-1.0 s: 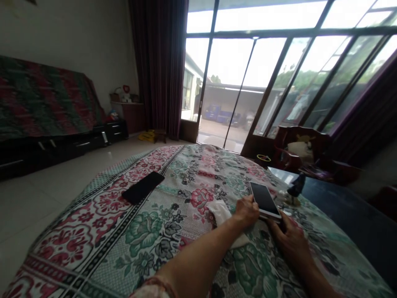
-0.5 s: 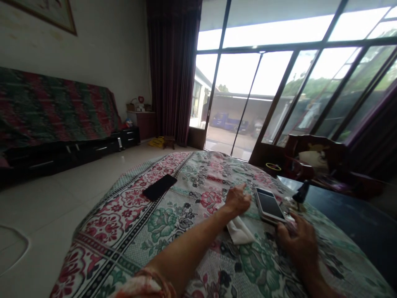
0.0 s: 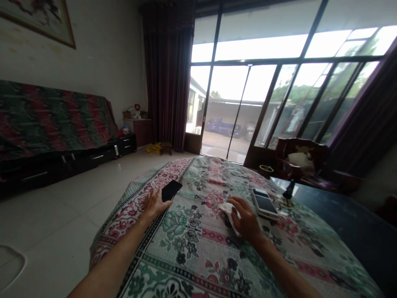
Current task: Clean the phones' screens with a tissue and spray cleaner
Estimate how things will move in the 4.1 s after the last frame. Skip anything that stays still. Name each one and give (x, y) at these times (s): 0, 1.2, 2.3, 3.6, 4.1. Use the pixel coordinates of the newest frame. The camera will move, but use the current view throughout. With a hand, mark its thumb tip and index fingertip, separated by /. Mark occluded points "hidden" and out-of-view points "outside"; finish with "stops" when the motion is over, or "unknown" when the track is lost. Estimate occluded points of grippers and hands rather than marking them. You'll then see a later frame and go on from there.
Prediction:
dark blue smartphone: (169, 192) (174, 195) (214, 209) (225, 213) (224, 212)
left hand: (168, 201)/(162, 189) (171, 203)/(168, 191) (215, 220)/(208, 202) (218, 221)/(219, 225) (218, 222)/(219, 225)
right hand: (234, 210)/(226, 202) (187, 194)/(187, 185) (231, 220)/(228, 209) (237, 211)/(234, 204) (234, 217)/(226, 204)

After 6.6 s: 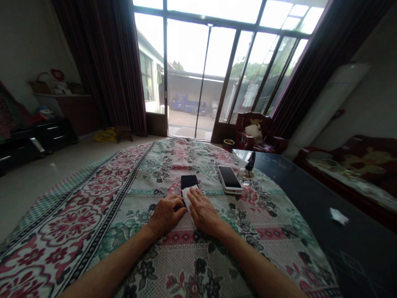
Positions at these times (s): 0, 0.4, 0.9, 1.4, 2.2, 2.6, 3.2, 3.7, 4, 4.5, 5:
dark blue smartphone: (190, 191) (187, 195) (190, 190) (188, 189) (190, 190) (189, 190) (190, 189) (189, 190) (190, 191) (182, 193) (181, 192)
white tissue: (188, 197) (182, 183) (183, 185) (184, 192) (191, 194) (189, 183) (189, 191) (183, 184) (185, 179) (195, 184) (186, 186)
left hand: (184, 208)/(184, 210) (185, 206)/(184, 210) (184, 206)/(184, 211) (184, 206)/(185, 210) (184, 206)/(187, 206) (184, 205)/(188, 205) (185, 205)/(187, 205) (184, 204)/(188, 205) (183, 204)/(186, 203) (180, 204)/(175, 190) (176, 202)/(170, 189)
right hand: (191, 205)/(187, 193) (184, 187)/(182, 178) (184, 192)/(182, 181) (188, 198)/(182, 188) (193, 203)/(190, 191) (191, 186)/(190, 178) (192, 199)/(189, 188) (186, 186)/(182, 179) (186, 179)/(184, 173) (195, 186)/(195, 180) (188, 188)/(184, 187)

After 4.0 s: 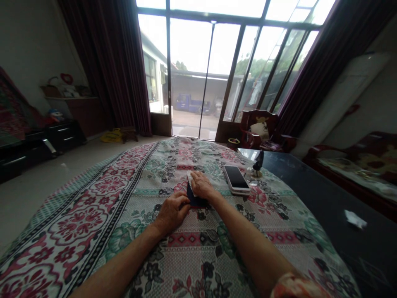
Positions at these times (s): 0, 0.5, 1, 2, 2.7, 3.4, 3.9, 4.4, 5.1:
dark blue smartphone: (196, 191) (188, 193) (187, 192) (190, 191) stops
white tissue: (190, 179) (200, 184) (191, 186) (190, 185) (200, 181) (184, 191) (194, 187) (193, 206) (194, 203)
left hand: (189, 205)/(192, 204) (186, 204)/(181, 190) (182, 203)/(176, 189) (180, 206)/(176, 190) (180, 206)/(175, 190) (177, 206)/(175, 191) (179, 207)/(175, 191) (177, 205)/(177, 190) (168, 203)/(174, 188)
right hand: (192, 179)/(190, 173) (201, 186)/(201, 180) (193, 189)/(189, 187) (191, 194)/(183, 190) (200, 189)/(193, 184) (188, 200)/(180, 199) (196, 197)/(188, 193) (193, 192)/(186, 188) (207, 201)/(195, 183)

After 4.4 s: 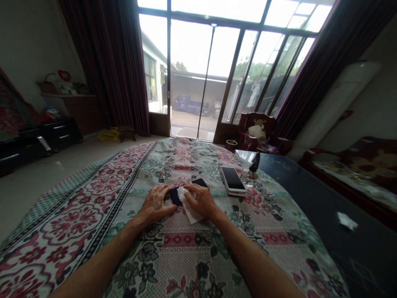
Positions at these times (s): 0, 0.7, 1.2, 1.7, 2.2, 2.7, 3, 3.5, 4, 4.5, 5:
white tissue: (189, 206) (190, 204) (191, 206) (169, 204) (173, 203) (173, 202) (195, 199) (172, 201) (194, 196) (174, 197) (192, 199)
left hand: (173, 205)/(174, 190) (164, 204)/(171, 188) (187, 206)/(189, 196) (165, 193)/(173, 189) (177, 199)/(180, 192) (176, 199)/(180, 194) (199, 206)/(203, 200) (174, 193)/(178, 191) (198, 202)/(202, 196) (174, 192)/(178, 188) (192, 200)/(198, 195)
right hand: (189, 193)/(182, 188) (204, 202)/(191, 184) (202, 203)/(190, 184) (203, 204)/(193, 182) (203, 206)/(197, 185) (201, 209)/(200, 187) (201, 208)/(199, 188) (202, 209)/(200, 188) (202, 210)/(200, 189) (202, 210)/(201, 189) (198, 210)/(200, 189)

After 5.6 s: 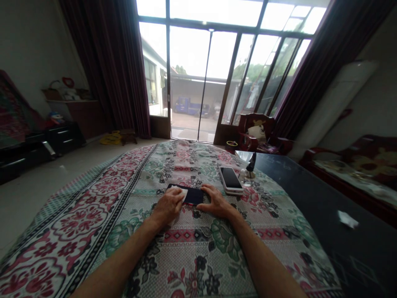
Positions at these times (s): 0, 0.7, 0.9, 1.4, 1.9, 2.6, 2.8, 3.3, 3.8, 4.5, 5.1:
white tissue: (181, 197) (177, 200) (186, 202) (164, 201) (180, 194) (193, 191) (182, 192) (181, 189) (180, 189) (180, 190) (187, 191)
left hand: (183, 199)/(187, 201) (176, 200)/(178, 205) (185, 203)/(187, 208) (167, 193)/(171, 195) (180, 191)/(185, 187) (193, 191)/(198, 190) (183, 187)/(187, 185) (181, 187)/(185, 187) (181, 185)/(184, 188) (181, 187)/(184, 190) (188, 192)/(190, 196)

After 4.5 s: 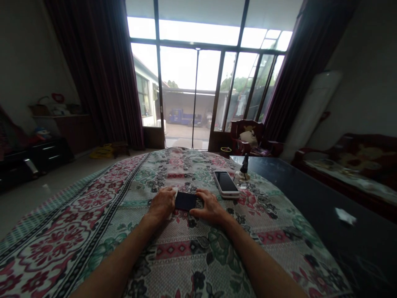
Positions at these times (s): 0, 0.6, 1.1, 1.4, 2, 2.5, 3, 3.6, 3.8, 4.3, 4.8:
white tissue: (174, 198) (181, 199) (189, 205) (180, 201) (163, 200) (170, 197) (180, 197) (186, 195) (168, 191) (170, 193) (188, 196)
left hand: (175, 195)/(178, 198) (182, 199)/(185, 204) (189, 209)/(189, 218) (177, 203)/(180, 210) (161, 199)/(167, 202) (169, 196)/(174, 199) (181, 198)/(185, 200) (186, 199)/(191, 198) (168, 191)/(173, 194) (170, 193)/(175, 195) (187, 201)/(191, 202)

